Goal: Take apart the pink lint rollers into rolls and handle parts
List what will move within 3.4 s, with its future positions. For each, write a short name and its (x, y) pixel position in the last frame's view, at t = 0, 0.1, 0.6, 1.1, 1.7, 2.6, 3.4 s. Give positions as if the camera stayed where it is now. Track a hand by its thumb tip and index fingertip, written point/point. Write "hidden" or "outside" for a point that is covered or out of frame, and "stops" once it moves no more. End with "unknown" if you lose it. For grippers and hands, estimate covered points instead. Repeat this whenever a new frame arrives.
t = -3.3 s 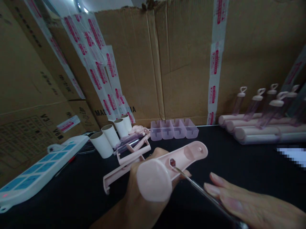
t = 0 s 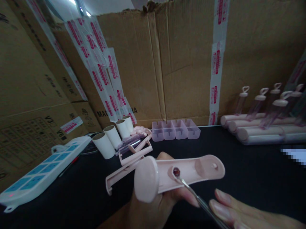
pink plastic roller frame: (178, 173) (178, 173) (175, 161) (184, 175) (189, 193) (196, 200) (186, 186)
clear-handled screwdriver: hidden hidden hidden (287, 140) (245, 143) (247, 155) (240, 145)
left hand: (190, 192)/(180, 204) (191, 198)/(179, 211) (183, 172)/(179, 170) (194, 194)/(191, 190) (206, 227)/(199, 213) outside/(193, 228) (195, 215)/(190, 197)

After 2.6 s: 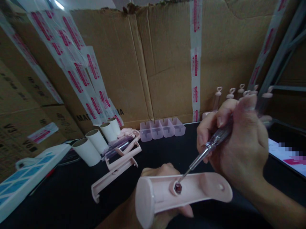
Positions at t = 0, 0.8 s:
pink plastic roller frame: (179, 190) (170, 179)
clear-handled screwdriver: (213, 144) (206, 136)
left hand: (194, 217)/(178, 215) (177, 201)/(174, 187)
right hand: (260, 93)/(222, 125) (201, 115)/(206, 121)

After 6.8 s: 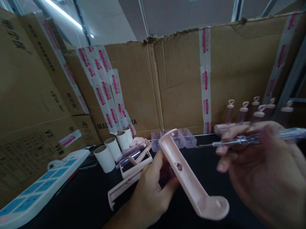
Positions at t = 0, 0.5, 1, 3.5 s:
pink plastic roller frame: (184, 173) (185, 192) (190, 201) (182, 174)
clear-handled screwdriver: (251, 139) (244, 158) (237, 158) hidden
translucent purple handle tube: (167, 172) hidden hidden (162, 187)
left hand: (181, 176)/(180, 160) (200, 207)/(183, 220) outside/(194, 212) (187, 192)/(185, 188)
right hand: (264, 129)/(253, 135) (259, 146)/(245, 153) (250, 148)/(240, 157) (230, 133)/(222, 136)

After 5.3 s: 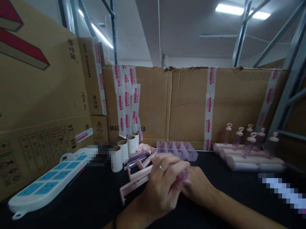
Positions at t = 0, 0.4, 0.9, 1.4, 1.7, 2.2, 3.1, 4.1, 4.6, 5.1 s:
translucent purple handle tube: (182, 176) (167, 147) (177, 151) (182, 161) (193, 164) (199, 169) (145, 152) (140, 160) hidden hidden
pink heart-loop handle cap: hidden (185, 150) (194, 151) (197, 162) (201, 166) (213, 168) (194, 162) (176, 151) (150, 143) (156, 144)
left hand: (185, 178)/(189, 167) (168, 145)/(160, 143) (178, 154)/(169, 153) (183, 165)/(182, 158) (192, 174)/(198, 161) (212, 173)/(203, 172) (149, 152)/(147, 147) (147, 146)/(145, 150) (148, 145)/(146, 150) (149, 143)/(147, 146)
right hand: (173, 177)/(172, 169) (190, 173)/(182, 167) (202, 154)/(198, 153) (201, 157)/(203, 169) (207, 159)/(207, 175) (217, 159)/(219, 173) (199, 168)/(200, 169) (178, 149)/(178, 153) (148, 144)/(149, 140) (179, 124)/(179, 125)

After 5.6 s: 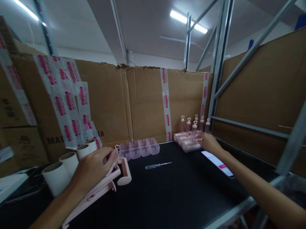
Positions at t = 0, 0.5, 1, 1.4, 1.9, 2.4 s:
assembled pink lint roller: (192, 144) (180, 150) (162, 145) stops
left hand: (115, 153)/(113, 159) (137, 156)/(135, 162) (170, 157)/(165, 155) (166, 155)/(162, 151) (165, 154)/(162, 151) (165, 152)/(160, 151)
right hand: (196, 140)/(197, 140) (178, 147)/(182, 146) (161, 141)/(164, 140) stops

